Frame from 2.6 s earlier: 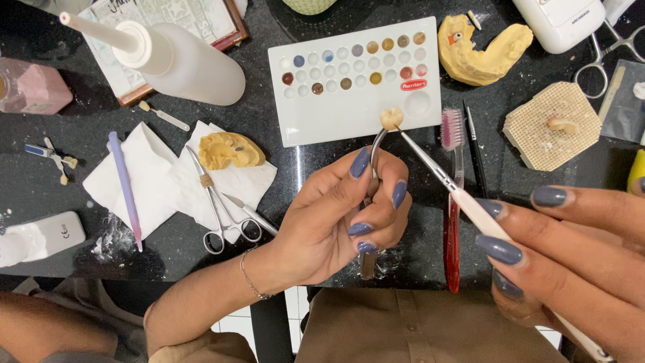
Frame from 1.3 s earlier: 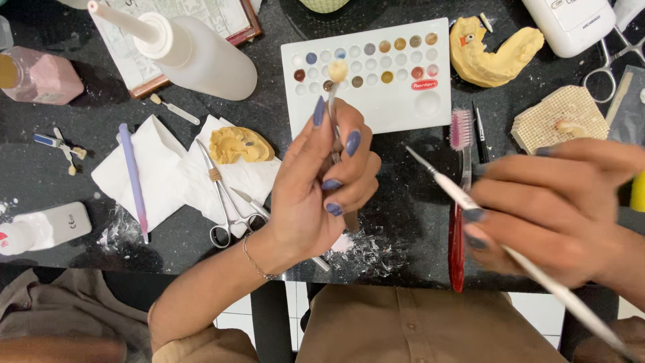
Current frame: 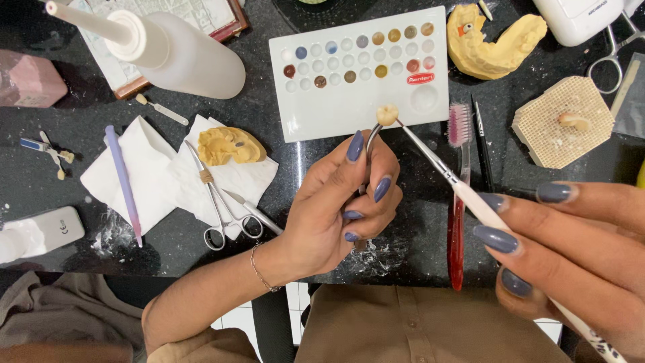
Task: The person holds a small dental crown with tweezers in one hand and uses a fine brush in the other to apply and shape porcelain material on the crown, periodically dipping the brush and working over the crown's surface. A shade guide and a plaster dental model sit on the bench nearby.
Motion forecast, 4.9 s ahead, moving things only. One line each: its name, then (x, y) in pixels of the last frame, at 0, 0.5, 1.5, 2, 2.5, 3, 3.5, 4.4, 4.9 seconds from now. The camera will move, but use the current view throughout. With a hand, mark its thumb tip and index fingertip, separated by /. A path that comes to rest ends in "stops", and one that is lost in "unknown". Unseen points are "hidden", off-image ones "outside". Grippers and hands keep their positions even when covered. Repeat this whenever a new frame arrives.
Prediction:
white-handled fine brush: (509, 242) (500, 245) (564, 124) (557, 125) (555, 140) (549, 182) (529, 220) (526, 235) (527, 239)
curved metal tweezers: (365, 186) (366, 185) (348, 164) (343, 167) (345, 166) (358, 177) (372, 184) (375, 193) (370, 191)
small ivory dental crown: (387, 115) (389, 115) (348, 80) (343, 84) (347, 85) (374, 98) (394, 110) (402, 119) (396, 116)
left hand: (351, 145)/(370, 196) (353, 145)/(372, 190) (327, 129)/(363, 154) (320, 129)/(357, 151) (323, 127)/(360, 152) (345, 125)/(366, 162) (366, 137)/(377, 173) (374, 148)/(383, 185) (368, 143)/(375, 182)
right hand: (490, 264)/(496, 244) (495, 271)/(498, 244) (493, 115)/(506, 110) (459, 110)/(483, 101) (457, 112)/(480, 106) (508, 182)/(533, 168) (481, 203)/(490, 196) (479, 227)/(483, 205) (478, 231)/(487, 208)

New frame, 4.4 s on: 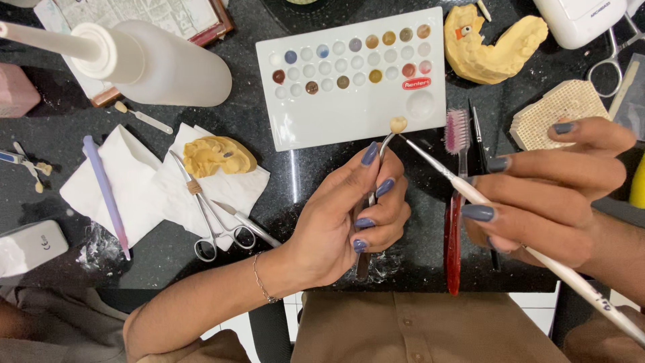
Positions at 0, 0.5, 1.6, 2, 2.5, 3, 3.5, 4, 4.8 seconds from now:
white-handled fine brush: (524, 242) (525, 246) (523, 251) (524, 247) (523, 256) (520, 240) (516, 239) (515, 243) (519, 248)
curved metal tweezers: (371, 201) (366, 198) (367, 200) (367, 200) (371, 197) (384, 192) (386, 194) stops
small ivory dental crown: (398, 124) (391, 121) (396, 124) (396, 125) (393, 118) (388, 111) (390, 112) stops
left hand: (369, 154)/(379, 192) (363, 149)/(371, 189) (364, 154)/(376, 191) (365, 155)/(378, 192) (363, 154)/(384, 193) (375, 164)/(401, 175) (377, 165)/(402, 175) (379, 167)/(406, 181) (381, 169)/(409, 179)
right hand: (476, 233)/(481, 211) (476, 238)/(484, 214) (472, 238)/(484, 215) (477, 236)/(482, 215) (488, 248)/(488, 223) (470, 219)/(480, 201) (459, 211)/(471, 199) (457, 218)/(471, 203) (466, 223)/(476, 203)

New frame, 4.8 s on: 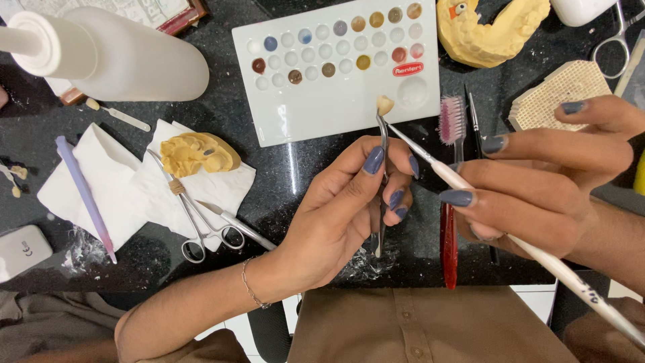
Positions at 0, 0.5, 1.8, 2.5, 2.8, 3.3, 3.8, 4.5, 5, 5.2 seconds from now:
white-handled fine brush: (519, 241) (523, 237) (520, 241) (528, 239) (524, 246) (528, 250) (530, 254) stops
curved metal tweezers: (383, 187) (382, 188) (383, 192) (390, 157) (393, 157) (386, 210) (389, 210) (394, 208) stops
small ivory dental crown: (384, 105) (385, 108) (388, 110) (382, 123) (385, 126) (389, 134) (389, 134) (394, 135) stops
left hand: (374, 162)/(403, 172) (374, 165)/(402, 181) (375, 167)/(403, 184) (385, 177)/(419, 174) (387, 178)/(420, 176) (394, 183)/(420, 173) (392, 183)/(417, 173) (396, 185)/(419, 169) (401, 185)/(420, 173) (399, 186)/(417, 176)
right hand: (463, 216)/(474, 195) (466, 223)/(483, 213) (470, 227)/(475, 210) (496, 244)/(502, 227) (504, 258)/(501, 231) (498, 262)/(496, 235) (509, 276)/(511, 243) (507, 271)/(512, 241) (506, 271)/(504, 239) (515, 281)/(517, 248)

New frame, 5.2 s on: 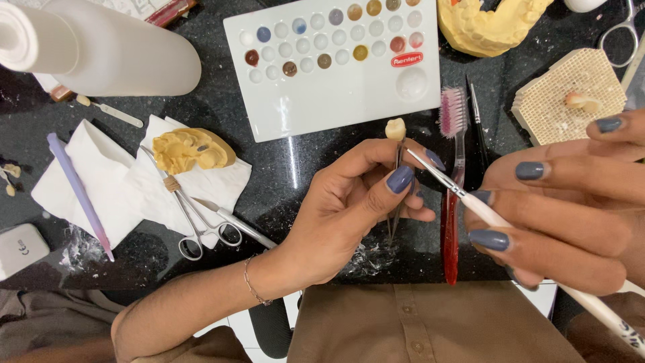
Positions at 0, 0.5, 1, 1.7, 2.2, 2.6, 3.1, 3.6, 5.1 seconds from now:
white-handled fine brush: (532, 251) (534, 251) (535, 252) (541, 258) (554, 188) (489, 170) (499, 149) (486, 146) (481, 157)
curved metal tweezers: (394, 204) (396, 203) (398, 203) (399, 203) (364, 181) (355, 128) (408, 119) (397, 113) (378, 126)
small ivory dental crown: (395, 129) (399, 131) (400, 132) (400, 131) (344, 114) (302, 94) (362, 96) (340, 81) (299, 114)
left hand: (399, 180)/(417, 170) (400, 181)/(419, 171) (403, 181)/(420, 173) (400, 182)/(422, 172) (365, 150)/(385, 141) (350, 140)/(369, 119) (366, 204)/(316, 133) outside (290, 235)/(295, 213)
right hand: (517, 276)/(519, 243) (514, 265)/(512, 236) (512, 257)/(514, 229) (511, 251)/(518, 235) (468, 179)/(513, 194) (394, 184)/(468, 151) (413, 140)/(482, 129) (410, 131)/(469, 126) (391, 136)/(457, 134)

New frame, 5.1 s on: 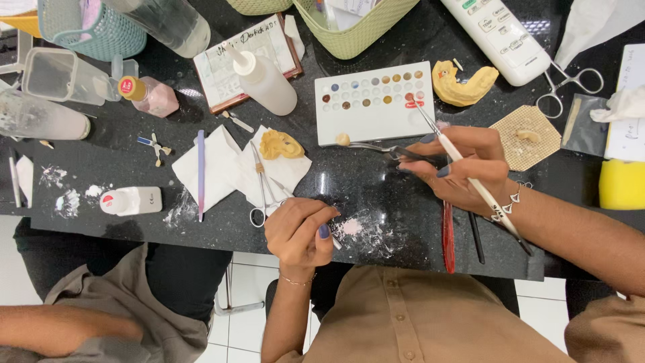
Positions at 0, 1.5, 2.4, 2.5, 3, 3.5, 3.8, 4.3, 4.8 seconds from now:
white-handled fine brush: (471, 176) (511, 153) (499, 122) (496, 122) (505, 124) (507, 128) (510, 129) (508, 167) (498, 193)
curved metal tweezers: (396, 152) (372, 167) (376, 186) (376, 187) (382, 190) (385, 191) (388, 189) (396, 187) (398, 193)
small ivory dental crown: (343, 139) (342, 116) (366, 129) (366, 129) (369, 132) (370, 131) (371, 128) (377, 131) (380, 139)
left hand: (326, 216)/(330, 208) (365, 162)/(374, 152) (374, 169)/(386, 171) (374, 169)/(386, 172) (380, 172)/(391, 172) (383, 169)/(394, 166) (383, 167)/(394, 156) (392, 169)/(401, 159) (401, 182)/(402, 167)
right hand: (406, 164)/(450, 156) (450, 138)/(454, 133) (436, 129)/(443, 128) (436, 128)/(441, 127) (439, 128)/(444, 126) (439, 131)/(446, 128) (441, 135)/(448, 128) (466, 151)/(466, 141) (453, 180)/(464, 174)

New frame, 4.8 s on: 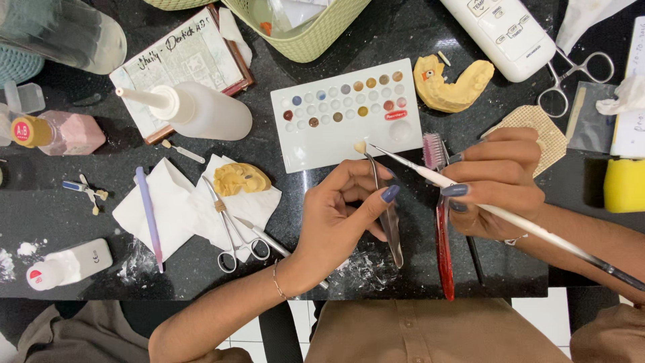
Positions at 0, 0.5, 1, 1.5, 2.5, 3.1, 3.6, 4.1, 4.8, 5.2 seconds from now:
white-handled fine brush: (499, 212) (512, 220) (508, 214) (511, 219) (507, 221) (510, 229) (513, 226) (510, 217) stops
curved metal tweezers: (386, 208) (391, 218) (391, 217) (392, 217) (393, 218) (394, 219) (394, 217) stops
small ivory dental crown: (360, 147) (376, 156) stops
left hand: (388, 196)/(387, 176) (396, 204)/(392, 189) (397, 203)/(392, 187) (398, 202)/(393, 189) (399, 203)/(393, 190) (399, 202)/(393, 189) (399, 201)/(393, 188) stops
right hand: (447, 197)/(459, 189) (473, 212)/(472, 198) (458, 212)/(460, 194) (460, 213)/(460, 197) (448, 213)/(454, 195) (448, 217)/(457, 203) (452, 214)/(459, 201) (475, 211)/(472, 191) (469, 210)/(465, 192) (461, 213)/(458, 196)

